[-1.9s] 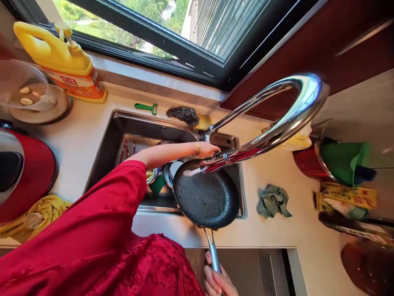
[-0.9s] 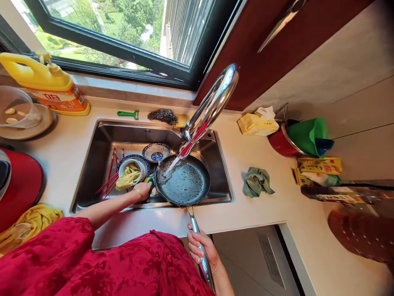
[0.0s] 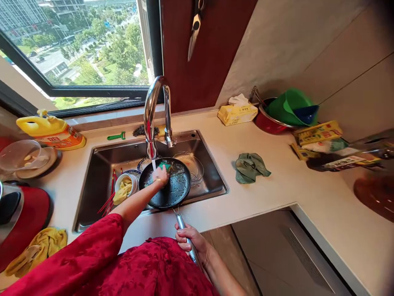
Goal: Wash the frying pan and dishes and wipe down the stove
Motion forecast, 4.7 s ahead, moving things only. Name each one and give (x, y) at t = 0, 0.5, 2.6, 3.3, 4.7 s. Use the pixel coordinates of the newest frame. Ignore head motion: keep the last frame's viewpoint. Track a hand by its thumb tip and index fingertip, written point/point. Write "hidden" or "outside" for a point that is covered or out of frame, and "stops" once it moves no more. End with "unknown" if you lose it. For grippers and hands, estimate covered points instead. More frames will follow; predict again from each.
black frying pan with steel handle: (166, 183) (165, 181) (173, 172) (165, 178) (158, 185)
green and yellow sponge: (165, 168) hidden (142, 181) (153, 163) (157, 169)
right hand: (179, 233)/(177, 227) (178, 231)/(176, 226) (183, 224)/(189, 219) (171, 243)/(177, 237) (169, 246)/(172, 240)

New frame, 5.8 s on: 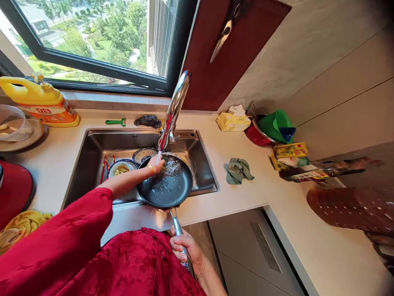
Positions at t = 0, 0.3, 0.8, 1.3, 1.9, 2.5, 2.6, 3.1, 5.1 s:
black frying pan with steel handle: (165, 181) (165, 181) (167, 181) (169, 182) (172, 185) (170, 184) (171, 184) (169, 184) (167, 189)
green and yellow sponge: (161, 164) (186, 177) (158, 178) (175, 197) (165, 190) (165, 190) (169, 190) (166, 178) (148, 198)
left hand: (162, 164)/(162, 164) (182, 181)/(187, 177) (151, 175)/(156, 177) (164, 196)/(170, 197) (181, 149)/(181, 139) (186, 171)/(190, 161) (171, 185)/(175, 176) (158, 177)/(162, 172) (154, 192)/(157, 193)
right hand: (174, 240)/(173, 233) (174, 241)/(173, 233) (173, 241)/(172, 234) (176, 239)/(174, 232) (178, 240)/(174, 232) (180, 242)/(175, 233) (180, 241)/(176, 233) (176, 242)/(173, 233) (181, 224)/(180, 221)

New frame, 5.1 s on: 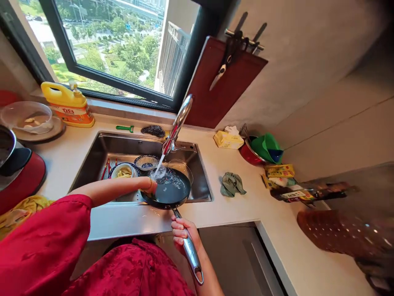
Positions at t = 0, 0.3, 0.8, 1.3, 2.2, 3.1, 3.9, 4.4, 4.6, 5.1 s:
black frying pan with steel handle: (166, 187) (175, 173) (200, 164) (166, 177) (159, 185) (163, 184) (165, 186) (165, 183) stops
green and yellow sponge: (150, 193) (142, 170) (149, 179) (153, 163) (151, 184) (149, 161) (176, 170) (167, 204) (143, 187) (174, 186)
left hand: (152, 193)/(155, 195) (156, 176)/(157, 176) (153, 183)/(156, 180) (155, 166)/(159, 163) (149, 180)/(154, 180) (153, 167)/(151, 170) (168, 170)/(170, 166) (157, 205)/(156, 208) (137, 187)/(139, 187) (172, 183)/(177, 183)
right hand: (177, 219)/(176, 218) (184, 209)/(184, 206) (196, 215)/(199, 211) (171, 231)/(172, 227) (168, 244)/(166, 237) (173, 237)/(170, 233) (171, 238)/(168, 232) (171, 234)/(168, 229) (172, 235)/(169, 230) (178, 217)/(175, 216)

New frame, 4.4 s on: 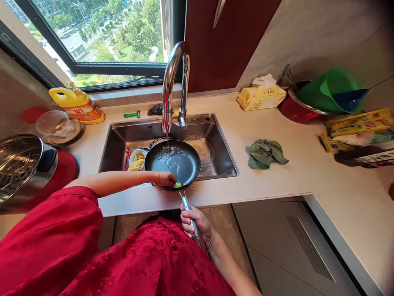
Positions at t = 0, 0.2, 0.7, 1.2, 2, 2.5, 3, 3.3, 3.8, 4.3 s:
black frying pan with steel handle: (172, 164) (173, 164) (174, 161) (171, 151) (161, 155) (168, 150) (196, 144) (198, 150) (184, 150) (185, 151)
green and yellow sponge: (177, 184) (152, 170) (177, 163) (129, 138) (127, 137) (120, 130) (144, 130) (127, 114) (130, 130) (119, 118)
left hand: (172, 186)/(173, 189) (152, 171)/(154, 171) (187, 163)/(193, 162) (161, 140)/(166, 134) (164, 139)/(167, 135) (166, 140)/(169, 134) (170, 140)/(174, 136) (166, 137)/(170, 132) (178, 150)/(185, 147) (162, 140)/(165, 134)
right hand: (183, 213)/(181, 208) (183, 214)/(183, 209) (188, 197)/(187, 196) (186, 156)/(195, 160) (179, 157)/(187, 157) (185, 160)/(188, 161) (207, 189)/(210, 187) (224, 200)/(220, 196) (210, 190)/(207, 186) (214, 191)/(211, 187)

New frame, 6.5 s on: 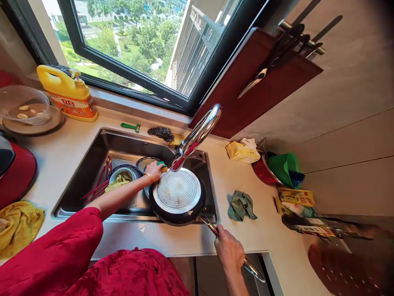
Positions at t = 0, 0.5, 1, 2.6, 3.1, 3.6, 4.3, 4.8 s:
black frying pan with steel handle: (178, 195) (201, 198) (210, 190) hidden (270, 199) (251, 200) (226, 182) (228, 212)
green and yellow sponge: (163, 167) (141, 215) stops
grey-green cloth: (241, 206) (241, 206) (241, 206) hidden (209, 192) (207, 190) (202, 188) (206, 159)
chrome faucet lever: hidden hidden (182, 151) (182, 160) stops
right hand: (223, 238)/(217, 233) (228, 256)/(224, 252) (210, 254)/(206, 252) unknown

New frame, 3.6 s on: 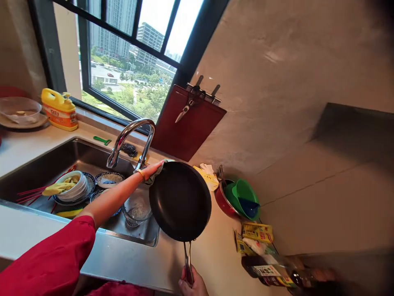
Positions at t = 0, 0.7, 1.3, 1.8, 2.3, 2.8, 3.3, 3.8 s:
black frying pan with steel handle: (180, 201) (162, 183) (155, 210) (153, 217) (170, 213) (177, 179) (184, 178) (183, 201)
grey-green cloth: (153, 200) (145, 190) (157, 168) (172, 197) (154, 174) (153, 185) (188, 205) (206, 215)
right hand: (178, 274)/(182, 276) (189, 236)/(184, 234) (212, 243)/(207, 236) (207, 215)/(204, 216) (227, 247)/(221, 239) (200, 232)/(197, 228) (184, 246)/(179, 246) (156, 276)/(156, 269)

